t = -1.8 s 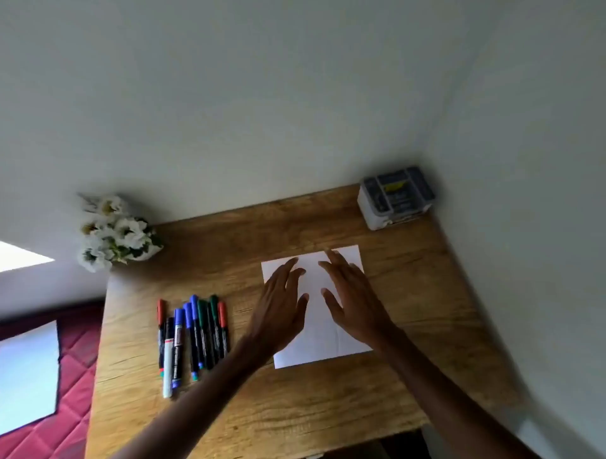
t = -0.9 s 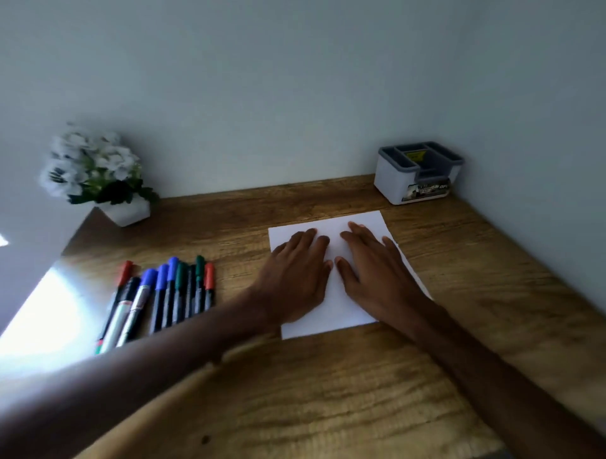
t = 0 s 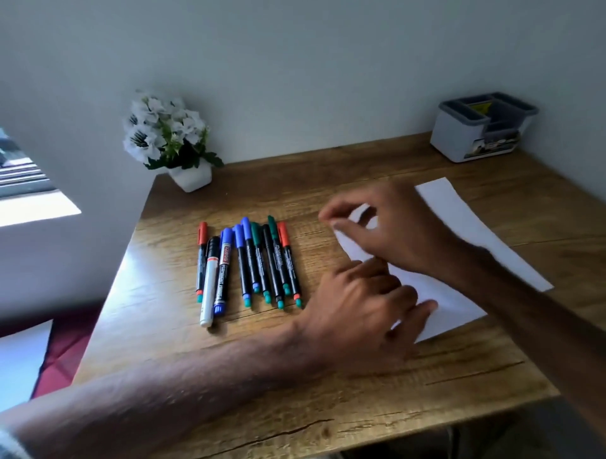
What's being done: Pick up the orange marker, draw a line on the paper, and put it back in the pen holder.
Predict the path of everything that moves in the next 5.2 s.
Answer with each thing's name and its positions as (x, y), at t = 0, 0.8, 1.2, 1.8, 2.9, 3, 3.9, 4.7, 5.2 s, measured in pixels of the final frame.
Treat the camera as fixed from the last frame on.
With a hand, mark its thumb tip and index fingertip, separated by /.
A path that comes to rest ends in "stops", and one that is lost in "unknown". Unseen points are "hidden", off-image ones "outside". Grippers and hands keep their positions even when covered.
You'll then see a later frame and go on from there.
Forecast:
white sheet of paper: (436, 260) (436, 260) (436, 260) (470, 259) (464, 256) (464, 256) (464, 256) (460, 250) (459, 255)
orange marker: (290, 264) (304, 250) (391, 183) (411, 223) (401, 240) (402, 241) (442, 214) (456, 261) (448, 254)
orange marker cap: (283, 234) (333, 213) (360, 202) (368, 227) (378, 236) (378, 237) (355, 226) (365, 229) (366, 231)
left hand: (423, 294)/(391, 313) (417, 284)/(395, 301) (396, 280)/(396, 255) (406, 284)/(410, 257) (370, 234)/(369, 223) (370, 233)/(370, 223) (373, 252)/(362, 247) (400, 286)/(377, 248) (371, 284)/(373, 252)
right hand: (332, 222)/(320, 216) (310, 236)/(296, 233) (377, 196)/(375, 187) (392, 225)/(382, 218) (390, 236)/(380, 217) (390, 237)/(380, 217) (412, 210)/(400, 207) (408, 269)/(394, 258) (389, 273)/(386, 276)

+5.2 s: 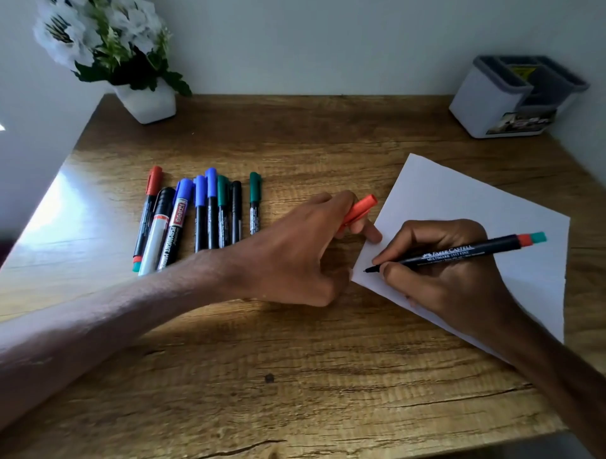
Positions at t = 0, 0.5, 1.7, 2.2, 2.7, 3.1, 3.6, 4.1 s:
orange marker: (456, 253) (449, 260) (444, 257) (445, 253) (444, 227) (433, 239) (433, 236) (434, 232)
left hand: (356, 275)/(366, 238) (356, 278)/(362, 241) (353, 280)/(360, 240) (355, 277)/(361, 238) (355, 275)/(356, 234) (352, 278)/(356, 238) (351, 276)/(355, 234) (353, 276)/(353, 233)
right hand: (380, 265)/(376, 268) (367, 275)/(368, 273) (368, 270)/(368, 268) (371, 261)/(371, 261) (375, 260)/(373, 258) (366, 273)/(364, 263) (360, 267)/(364, 258) (366, 260)/(371, 249)

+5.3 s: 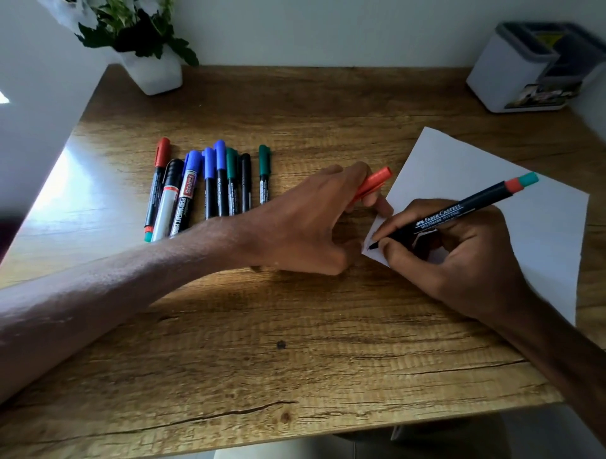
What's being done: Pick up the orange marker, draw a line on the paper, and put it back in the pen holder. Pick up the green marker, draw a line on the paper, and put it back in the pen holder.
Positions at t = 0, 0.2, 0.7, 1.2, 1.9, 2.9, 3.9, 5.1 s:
orange marker: (454, 210) (455, 208) (518, 186) (512, 185) (466, 191) (512, 92) outside (570, 36)
orange marker cap: (373, 181) (374, 181) (373, 163) (372, 181) (391, 193) (476, 69) outside (575, 32)
left hand: (364, 249)/(370, 207) (363, 251)/(368, 206) (375, 203)/(364, 194) (366, 184)/(369, 189) (383, 192)/(390, 184) (500, 71)/(495, 68) (467, 150)/(476, 130) (375, 127)/(388, 122)
right hand: (382, 240)/(377, 234) (380, 234)/(379, 225) (450, 184)/(434, 169) (447, 187)/(439, 173) (424, 187)/(408, 176) (571, 116)/(592, 80) outside (414, 168)/(395, 167)

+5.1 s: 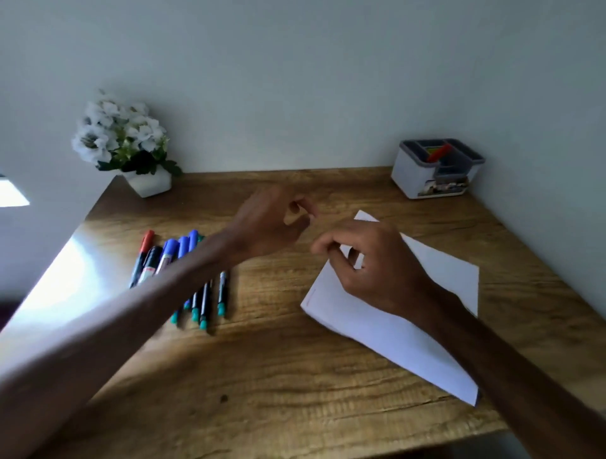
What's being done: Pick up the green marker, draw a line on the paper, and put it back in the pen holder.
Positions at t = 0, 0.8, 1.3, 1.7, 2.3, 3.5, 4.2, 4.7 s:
white sheet of paper: (402, 298) (402, 298) (402, 298) (402, 298) (402, 298) (402, 298) (397, 296) (393, 286)
green marker: (223, 284) (241, 273) (325, 247) (333, 253) (333, 255) (355, 234) (384, 238) (377, 270)
green marker cap: hidden hidden (298, 245) (310, 253) (317, 255) (302, 237) (315, 264) (314, 258)
left hand: (308, 218)/(317, 215) (254, 224)/(266, 226) (297, 245)/(303, 241) (310, 258)/(312, 239) (305, 259)/(304, 239) (292, 249)/(292, 237) (316, 309)/(322, 267) (333, 330)/(317, 272)
right hand: (329, 249)/(315, 249) (243, 288)/(244, 284) (342, 253)/(335, 236) (326, 257)/(316, 243) (319, 263)/(318, 244) (363, 233)/(337, 222) (349, 228)/(340, 223) (329, 291)/(327, 288)

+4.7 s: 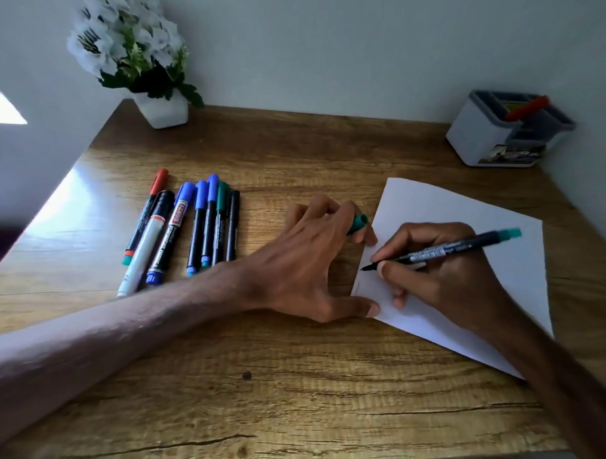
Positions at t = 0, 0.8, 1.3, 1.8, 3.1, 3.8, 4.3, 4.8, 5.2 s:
green marker: (442, 250) (437, 262) (436, 261) (438, 256) (462, 250) (471, 239) (447, 245) (434, 235) (424, 210)
green marker cap: (357, 223) (356, 223) (355, 222) (355, 222) (355, 225) (350, 213) (363, 224) (366, 229) (370, 195)
left hand: (377, 311)/(363, 241) (375, 311)/(359, 238) (374, 310)/(360, 238) (374, 310)/(360, 237) (376, 310)/(357, 242) (342, 223)/(356, 212) (348, 228)/(369, 209) (371, 231)/(379, 225) (370, 203)/(371, 196)
right hand: (374, 265)/(374, 263) (372, 277)/(371, 278) (369, 273)/(369, 273) (373, 270)/(371, 271) (389, 243)/(386, 245) (425, 223)/(414, 212) (402, 228)/(403, 226) (393, 234)/(396, 227) (435, 207)/(418, 197)

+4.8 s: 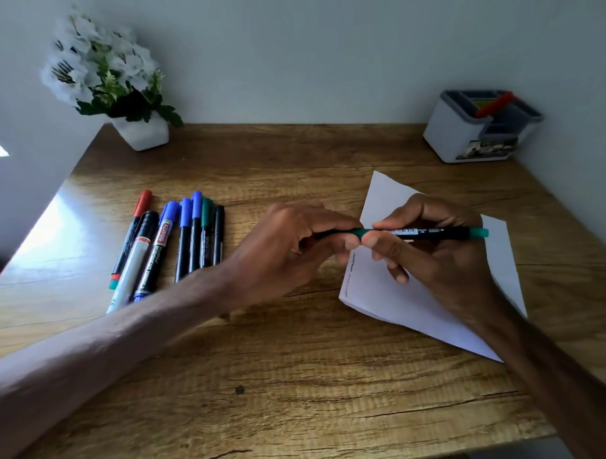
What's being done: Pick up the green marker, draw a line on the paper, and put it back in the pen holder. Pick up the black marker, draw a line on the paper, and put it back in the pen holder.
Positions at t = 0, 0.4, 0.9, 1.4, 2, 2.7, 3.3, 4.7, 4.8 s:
green marker: (412, 234) (399, 210) (470, 158) (504, 78) (505, 88) (497, 98) stops
green marker cap: (347, 233) (345, 200) (482, 121) (534, 44) (509, 84) stops
black marker: (218, 238) (218, 238) (218, 238) (218, 238) (218, 238) (218, 238) (218, 238) (380, 197) (381, 203)
left hand: (352, 234)/(360, 227) (349, 208)/(350, 200) (427, 176)/(425, 175) (418, 220)/(423, 205) (410, 220)/(420, 211) (322, 202)/(337, 195) (246, 185)/(252, 179) (351, 199)/(353, 189) (354, 204)/(356, 196)
right hand: (372, 236)/(376, 228) (410, 207)/(394, 198) (461, 155)/(478, 120) (512, 64)/(542, 20) (504, 101)/(506, 70) (352, 231)/(339, 226) (222, 271)/(223, 266) (354, 204)/(344, 199) (353, 212)/(344, 209)

